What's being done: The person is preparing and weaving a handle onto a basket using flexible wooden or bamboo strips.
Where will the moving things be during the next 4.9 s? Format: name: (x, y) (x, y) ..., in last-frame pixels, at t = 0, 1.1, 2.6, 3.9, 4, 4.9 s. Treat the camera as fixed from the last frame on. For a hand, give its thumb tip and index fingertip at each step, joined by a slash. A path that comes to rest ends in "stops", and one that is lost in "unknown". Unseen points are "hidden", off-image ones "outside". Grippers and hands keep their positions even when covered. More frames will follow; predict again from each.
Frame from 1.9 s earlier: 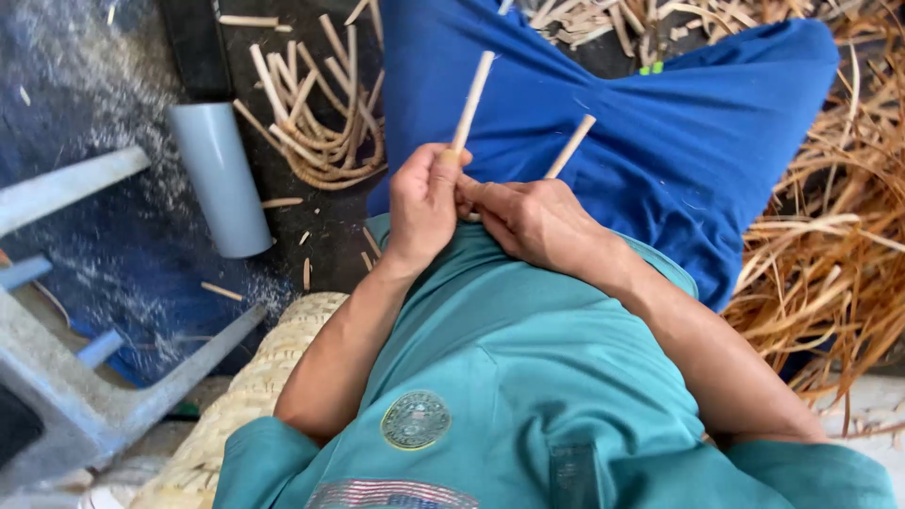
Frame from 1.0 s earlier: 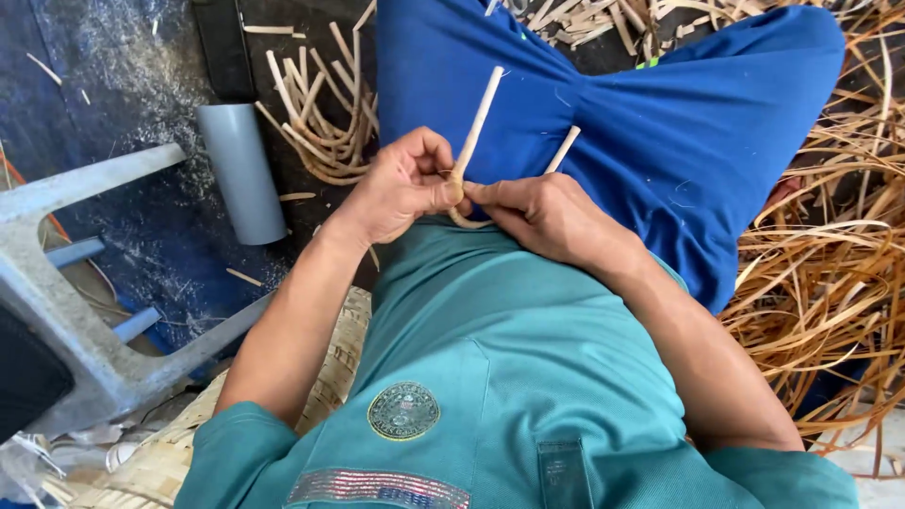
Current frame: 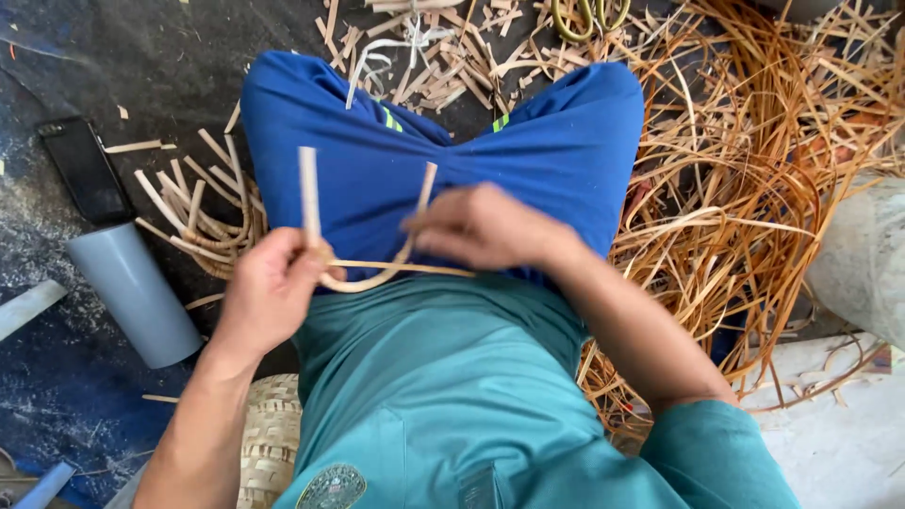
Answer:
U-shaped rattan handle with wrapped bend: (353, 286) (242, 162) (357, 139) (207, 159) (181, 197) hidden
scissors with yellow-green handles: (590, 14) (640, 18) (509, 228) (555, 222) (598, 176) (554, 12)
short thin binding strip: (403, 267) (255, 68) (354, 39) hidden hidden hidden
left hand: (331, 256)/(334, 261) (145, 173)/(152, 143) (312, 177)/(295, 145) (132, 156)/(93, 128) (105, 185)/(75, 164) (306, 212)/(283, 188)
right hand: (424, 243)/(405, 226) (632, 50)/(644, 35) (494, 276)/(528, 212) (531, 244)/(550, 219) (578, 204)/(595, 199) (559, 34)/(580, 16)

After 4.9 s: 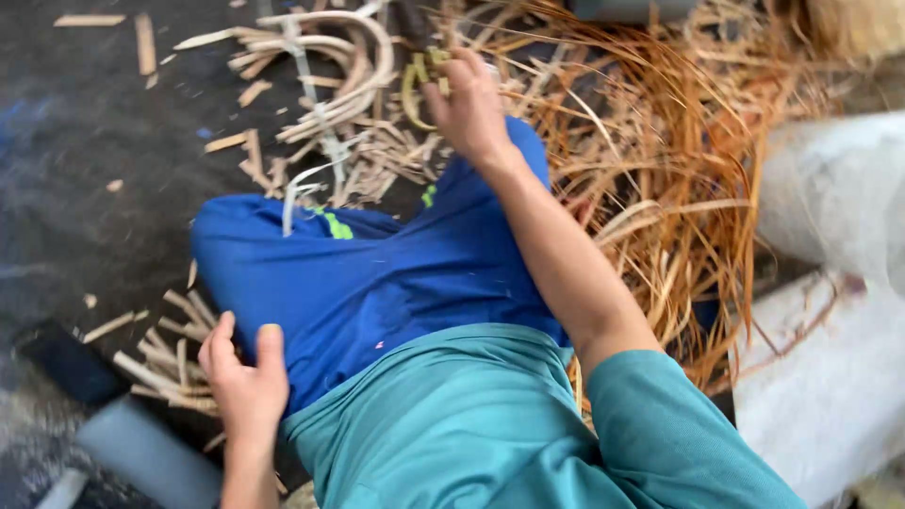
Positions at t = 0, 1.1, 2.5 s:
scissors with yellow-green handles: (421, 65) (510, 73) (510, 73)
long thin orange binding strip: hidden (729, 256) (663, 255)
left hand: (261, 330)/(234, 313) (311, 285)/(256, 258) (385, 279)/(382, 270)
right hand: (435, 81)/(447, 59) (735, 295)/(733, 299) (588, 255)/(585, 260)

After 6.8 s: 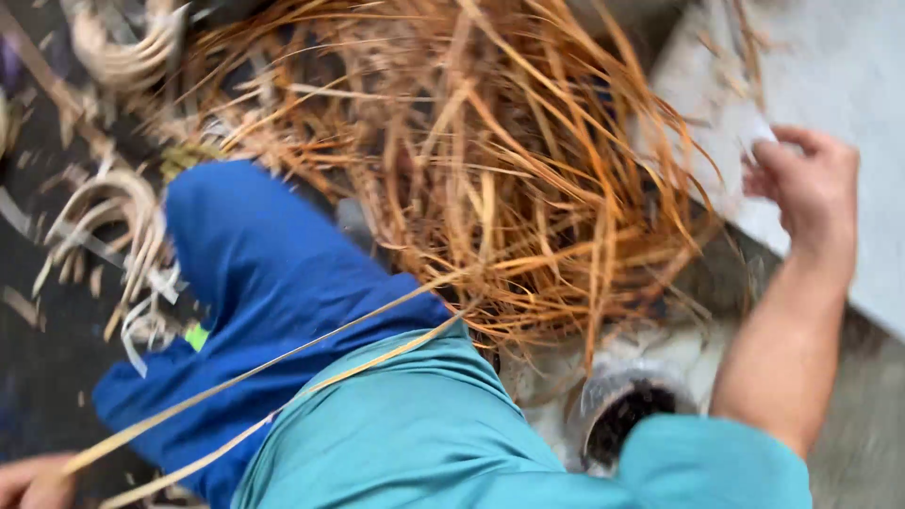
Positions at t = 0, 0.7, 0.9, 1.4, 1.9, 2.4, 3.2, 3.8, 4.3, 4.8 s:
long thin orange binding strip: (269, 365) (255, 409) (222, 392) (266, 338) (255, 325) (89, 303) (152, 236) (46, 381) (350, 291) (484, 285)
small white glue bottle with red cap: (756, 134) (207, 65) (118, 430) (119, 508) outside outside outside outside hidden hidden
tangled bunch of orange strips: (523, 177) (523, 177) (523, 177) (523, 177) (523, 177) (523, 177) (523, 177) (523, 177) (523, 177) (563, 103)
left hand: (90, 468)/(100, 461) (222, 428)/(231, 419) (182, 398)/(133, 399) (178, 398)/(156, 390) outside outside outside (45, 446)/(40, 419) (68, 401)/(44, 391) (170, 305)/(156, 299)
right hand: (765, 146)/(769, 134) (271, 39)/(251, 12) (169, 328)/(134, 321) (248, 342)/(246, 329) (256, 315)/(273, 316) (103, 298)/(126, 308) (151, 215)/(177, 227) (115, 410)/(119, 400) (569, 48)/(574, 54) outside

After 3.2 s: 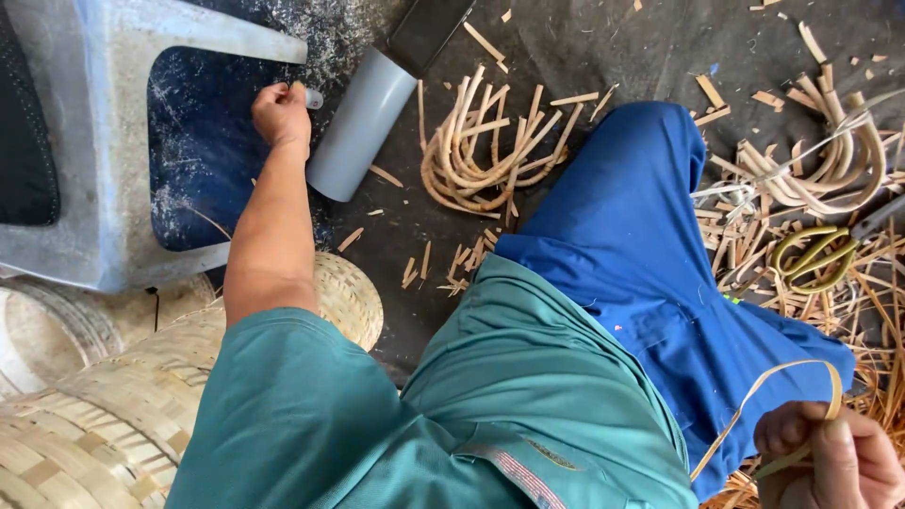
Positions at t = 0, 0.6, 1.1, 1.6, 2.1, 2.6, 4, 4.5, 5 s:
long thin orange binding strip: (806, 363) (837, 430) outside outside outside outside outside outside outside
small white glue bottle with red cap: (307, 98) outside stops
tangled bunch of orange strips: (751, 433) (751, 433) (751, 433) outside outside outside outside outside outside
left hand: (301, 82)/(289, 86) (810, 480)/(816, 428) outside outside outside outside (670, 505)/outside outside outside
right hand: (839, 428)/(811, 436) (752, 441)/(751, 431) outside outside outside outside unknown

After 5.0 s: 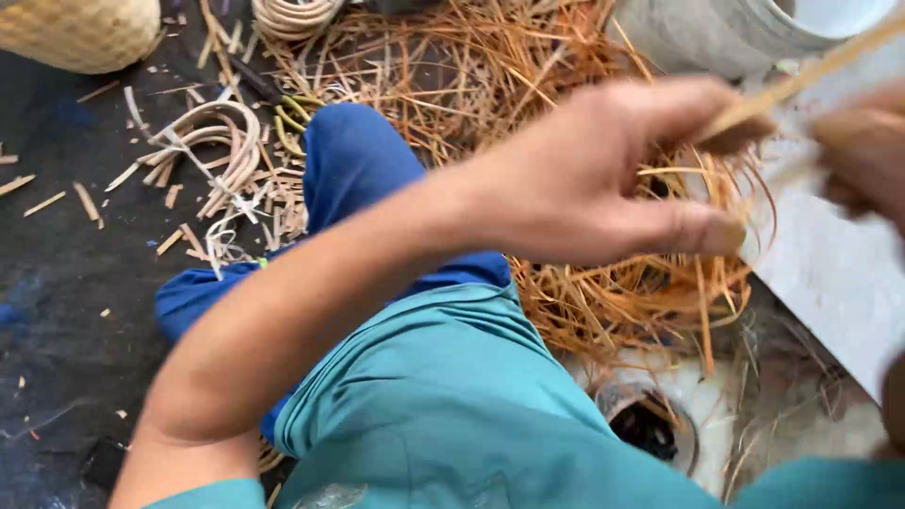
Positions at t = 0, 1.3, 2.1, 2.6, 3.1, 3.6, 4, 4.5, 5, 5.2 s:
long thin orange binding strip: (792, 85) (312, 124) (157, 125) (237, 265) (210, 252) (360, 150) (394, 315) (340, 314) (288, 309) (299, 298)
tied bundle of U-shaped rattan canes: (205, 153) (205, 153) (205, 153) (205, 153) (205, 153) (205, 153) (180, 177) (221, 197) (226, 208) (194, 224)
bare U-shaped rattan handle: hidden hidden hidden hidden hidden hidden hidden hidden (216, 102) (254, 64)
left hand: (712, 199)/(745, 121) (350, 47)/(366, 65) (62, 312)/(38, 295) (203, 302)/(196, 305) (45, 374)/(49, 372) (180, 271)/(179, 269) (237, 188)/(200, 176) (221, 220)/(217, 208) (216, 249)/(204, 232) (200, 248)/(155, 230)

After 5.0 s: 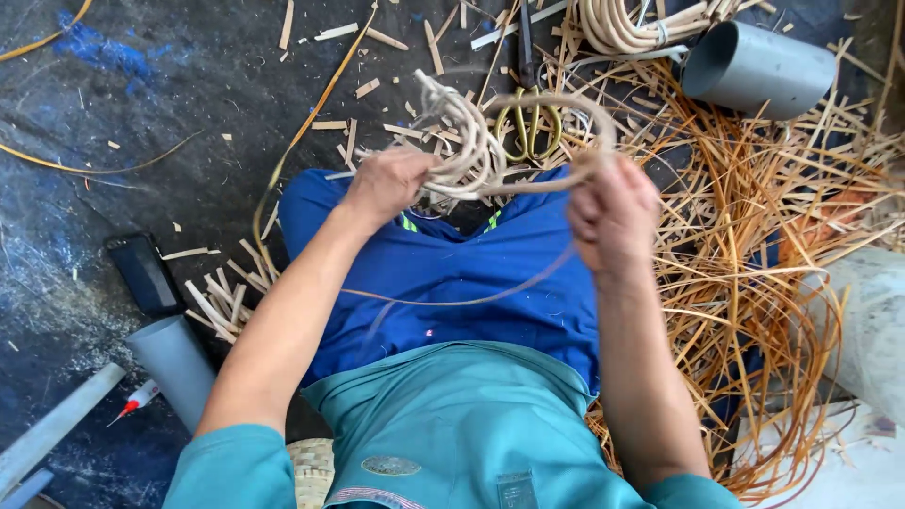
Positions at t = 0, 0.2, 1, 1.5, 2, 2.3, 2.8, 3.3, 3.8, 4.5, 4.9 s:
long thin orange binding strip: (460, 303) (482, 309) (131, 152) (152, 155) (180, 155) (207, 164) (522, 301) (526, 309) (539, 303) (561, 286) (539, 300)
tied bundle of U-shaped rattan canes: (455, 144) (429, 137) (432, 124) stops
bare U-shaped rattan handle: (601, 124) (680, 150) (402, 259) (461, 302) (438, 267) (470, 294) (477, 306) (496, 310) (500, 305) (492, 293) (489, 277)
left hand: (428, 174)/(438, 157) (429, 171)/(423, 130) (421, 259)/(427, 238) (474, 331)/(482, 312) (467, 250)/(465, 242) (505, 299)/(494, 286) (496, 320)/(497, 278) (506, 322)/(517, 299) (511, 311)/(511, 293) (501, 299)/(495, 284) (501, 282)/(492, 270)
right hand: (595, 161)/(581, 166) (658, 182)/(644, 178) (847, 205)/(779, 199) (534, 307)/(537, 291) (582, 331)/(579, 306) (592, 283)/(587, 260) (555, 317)/(544, 300) (556, 327)/(535, 304) (576, 320)/(566, 299) (601, 291)/(603, 280) (552, 325)/(552, 318)

